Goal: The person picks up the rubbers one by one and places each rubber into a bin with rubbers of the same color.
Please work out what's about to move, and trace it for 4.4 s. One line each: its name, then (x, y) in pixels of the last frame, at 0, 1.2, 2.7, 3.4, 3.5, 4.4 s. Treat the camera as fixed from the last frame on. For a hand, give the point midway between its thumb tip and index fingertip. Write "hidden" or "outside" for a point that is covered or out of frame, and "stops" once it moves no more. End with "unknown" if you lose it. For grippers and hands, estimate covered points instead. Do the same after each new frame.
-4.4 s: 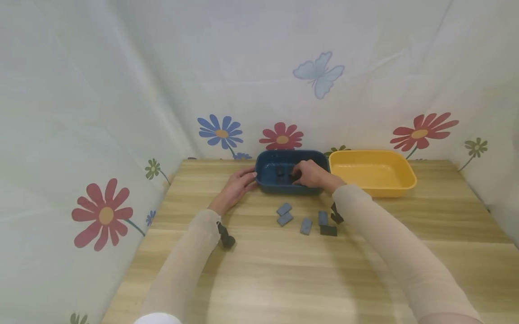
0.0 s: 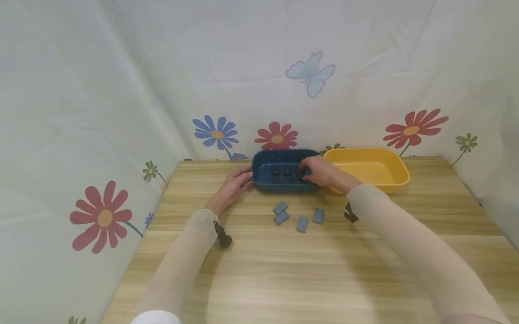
left hand: (247, 170) (247, 171) (248, 170) (261, 178) (267, 188) (274, 207)
right hand: (296, 173) (295, 177) (313, 171) (382, 161) (387, 160) (395, 164)

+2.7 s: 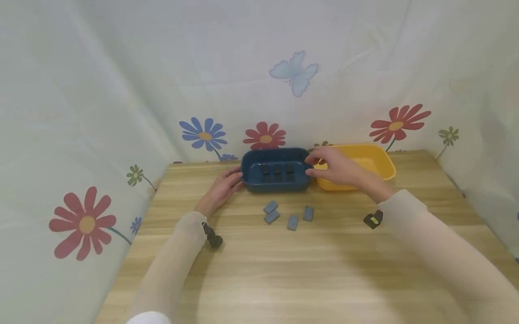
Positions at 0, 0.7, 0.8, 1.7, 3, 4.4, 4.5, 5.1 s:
grey-blue rubber: (271, 207) (271, 207) (271, 207) (271, 207) (269, 208) (305, 178) (312, 173) (336, 160)
left hand: (237, 171) (249, 179) (256, 188) (264, 206) (265, 207) (298, 178) (304, 173) (329, 161)
right hand: (301, 169) (368, 157) (373, 156) (382, 160) stops

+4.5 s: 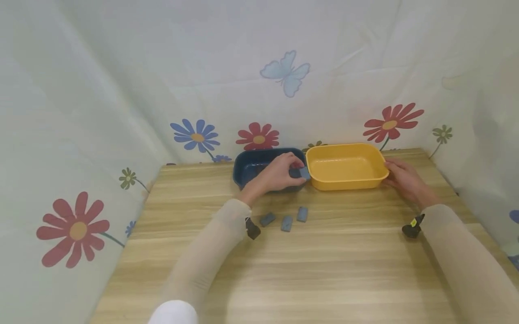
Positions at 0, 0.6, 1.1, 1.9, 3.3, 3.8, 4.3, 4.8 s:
grey-blue rubber: (305, 174) (330, 160) (331, 165) (328, 168) stops
left hand: (298, 174) (323, 161) (323, 166) (320, 169) (311, 161) (282, 185) (263, 213) (262, 218)

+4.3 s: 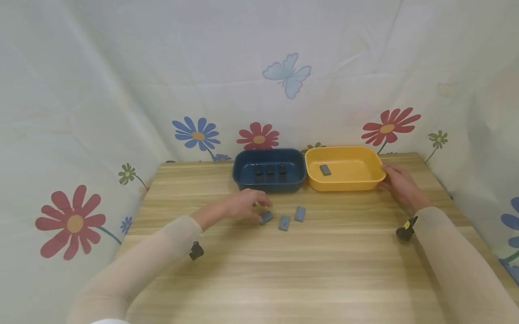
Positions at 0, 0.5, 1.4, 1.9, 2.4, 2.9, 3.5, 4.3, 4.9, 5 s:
grey-blue rubber: (266, 217) (266, 217) (279, 215) (308, 196) (328, 168) (331, 172) (331, 177) stops
left hand: (262, 211) (261, 216) (275, 215) (303, 195) (323, 167) (324, 170) (324, 178) (317, 178) (323, 177) (324, 176)

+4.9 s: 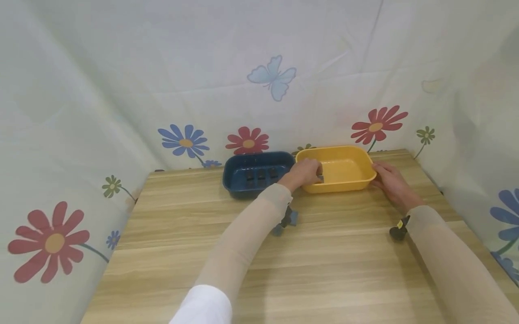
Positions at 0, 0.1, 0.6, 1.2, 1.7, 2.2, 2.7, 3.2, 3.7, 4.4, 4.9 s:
grey-blue rubber: (294, 218) (294, 218) (294, 218) (294, 218) (294, 218) (293, 218) (295, 218) (311, 209) (327, 178) (329, 162) (333, 165)
left hand: (315, 179) (315, 177) (314, 168) (298, 192) (288, 215) (287, 215) (289, 216) (305, 207) (319, 178) (322, 162) (324, 166)

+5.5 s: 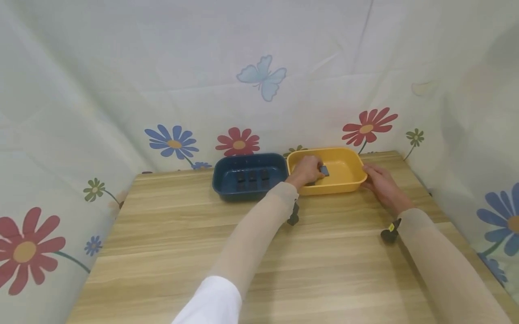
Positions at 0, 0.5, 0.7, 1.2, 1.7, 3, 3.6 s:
left hand: (316, 172) (314, 173) (315, 174) (317, 162) (294, 172) (265, 229) (267, 226)

